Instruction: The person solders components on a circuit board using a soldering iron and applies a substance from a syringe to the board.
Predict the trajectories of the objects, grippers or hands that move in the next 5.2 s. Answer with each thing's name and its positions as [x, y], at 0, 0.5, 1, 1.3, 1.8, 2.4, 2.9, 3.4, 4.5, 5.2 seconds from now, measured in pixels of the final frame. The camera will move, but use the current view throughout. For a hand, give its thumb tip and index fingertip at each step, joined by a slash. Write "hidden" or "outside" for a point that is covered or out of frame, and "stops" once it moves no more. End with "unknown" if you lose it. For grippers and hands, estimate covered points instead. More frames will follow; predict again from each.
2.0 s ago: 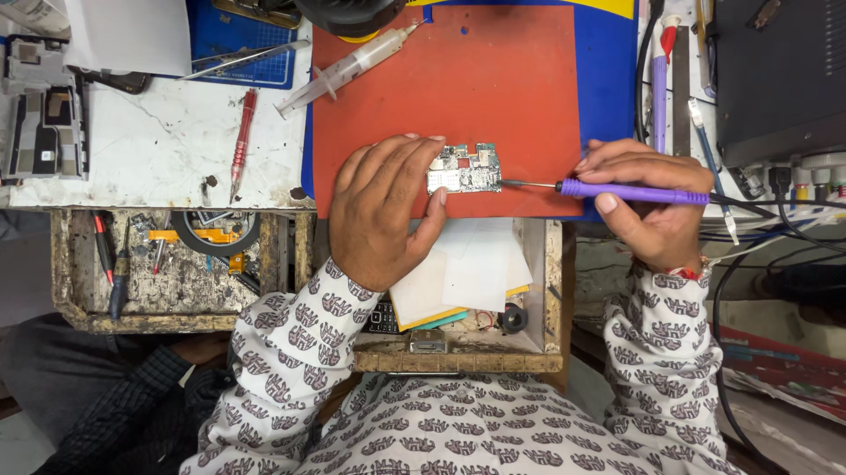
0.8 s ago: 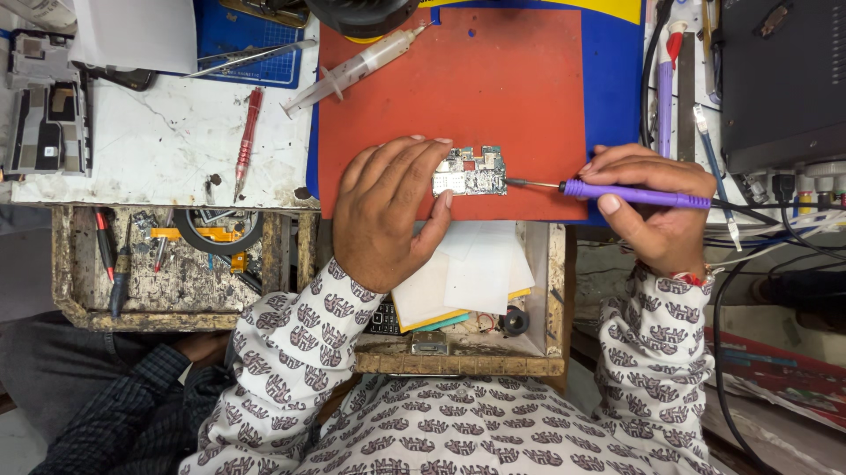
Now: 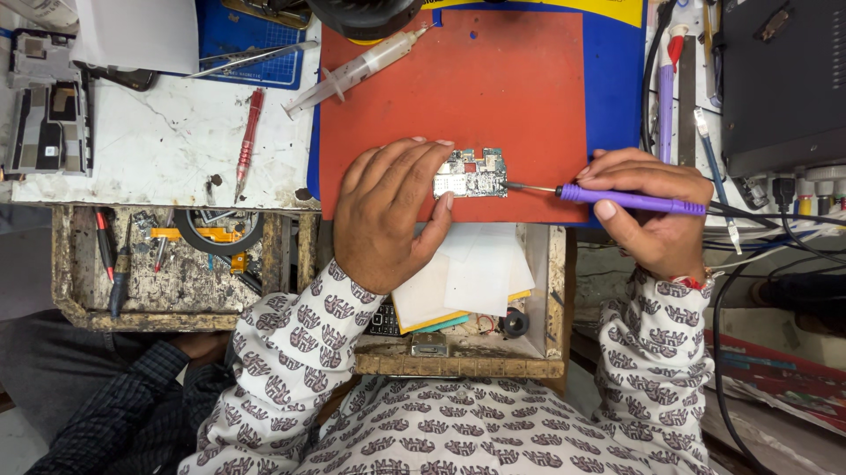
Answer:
purple soldering iron: [607, 198] [601, 203] [595, 199] [595, 202] [596, 200] [591, 206] stops
right hand: [594, 201]/[589, 186] [592, 201]/[587, 182] [584, 204]/[581, 184] [586, 205]/[580, 185] [586, 202]/[582, 182] [582, 211]/[578, 187] stops

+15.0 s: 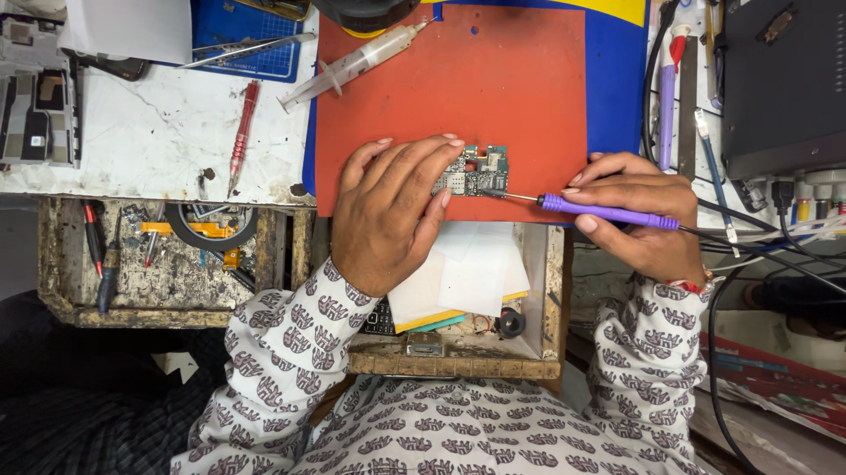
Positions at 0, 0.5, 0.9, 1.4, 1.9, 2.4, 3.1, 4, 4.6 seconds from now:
purple soldering iron: [583, 208] [578, 209] [582, 206] [580, 204] [579, 204] [580, 205] [584, 204] [595, 197] [598, 193]
phone circuit board: [471, 173] [470, 173] [470, 173] [470, 173] [470, 172] [471, 173] hidden [454, 178] [461, 178]
right hand: [575, 219]/[571, 193] [572, 220]/[570, 194] [573, 216]/[570, 191] [574, 214]/[571, 189] [574, 214]/[571, 189] [575, 214]/[572, 187] [575, 213]/[573, 187] [588, 204]/[588, 179] [590, 198]/[592, 178]

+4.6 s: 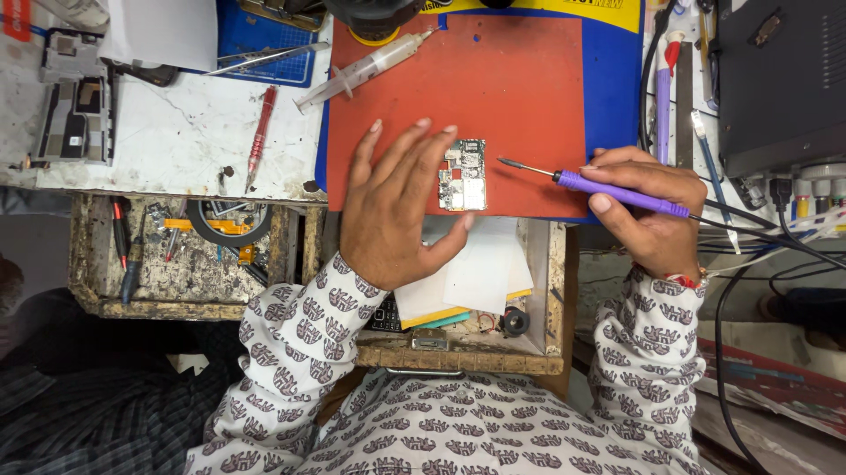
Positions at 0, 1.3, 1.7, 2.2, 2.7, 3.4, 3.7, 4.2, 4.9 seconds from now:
purple soldering iron: [595, 189] [620, 167] [616, 167] [613, 168] stops
clear plastic syringe: [368, 67] [393, 189] [393, 200] [396, 193] [397, 196] [399, 200] [402, 203] stops
left hand: [467, 217]/[446, 132] [382, 188]/[369, 173] [381, 205]/[367, 199] [388, 205]/[374, 192] [384, 214]/[383, 186] [390, 215]/[390, 190] [394, 216]/[394, 192] [397, 222]/[396, 199] [397, 220]/[395, 204]
right hand: [588, 193]/[590, 174] [620, 180]/[608, 147] [612, 180]/[602, 149] [609, 179]/[598, 150] [608, 182]/[595, 154] stops

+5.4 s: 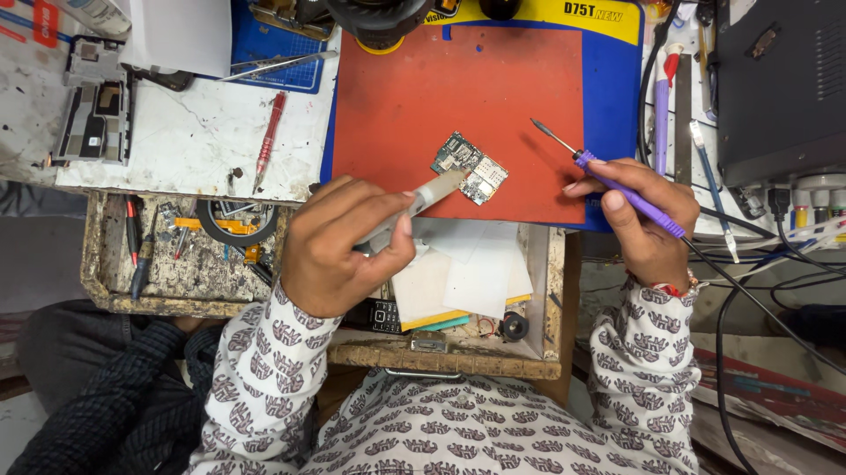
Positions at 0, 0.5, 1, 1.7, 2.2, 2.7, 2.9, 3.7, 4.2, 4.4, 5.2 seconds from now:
purple soldering iron: [608, 179] [606, 179] [608, 179] [601, 183] [610, 179] [592, 179] [583, 180] [583, 186] [602, 170] [568, 232] [538, 235]
phone circuit board: [471, 169] [471, 169] [471, 169] [476, 169] [481, 166] [480, 171] [482, 179] [481, 177] [475, 163] [468, 200] [485, 166]
clear plastic syringe: [411, 207] [364, 130] [383, 78] stops
left hand: [401, 220]/[403, 197] [363, 161]/[346, 125] [431, 154]/[415, 89] [481, 193]/[455, 110] [464, 187]/[450, 134] [471, 196]/[452, 142] [470, 205]/[461, 154] [469, 206]/[462, 153] [478, 209]/[451, 158] [457, 234]/[455, 178] [467, 206]/[467, 147]
right hand: [602, 190]/[591, 164] [596, 194]/[589, 163] [597, 196]/[589, 168] [595, 195]/[586, 175] [611, 185]/[611, 154] [586, 187]/[578, 166] [583, 187]/[571, 167] [579, 190]/[570, 168] [598, 183]/[601, 151] [564, 231]/[568, 206] [536, 233]/[538, 214]

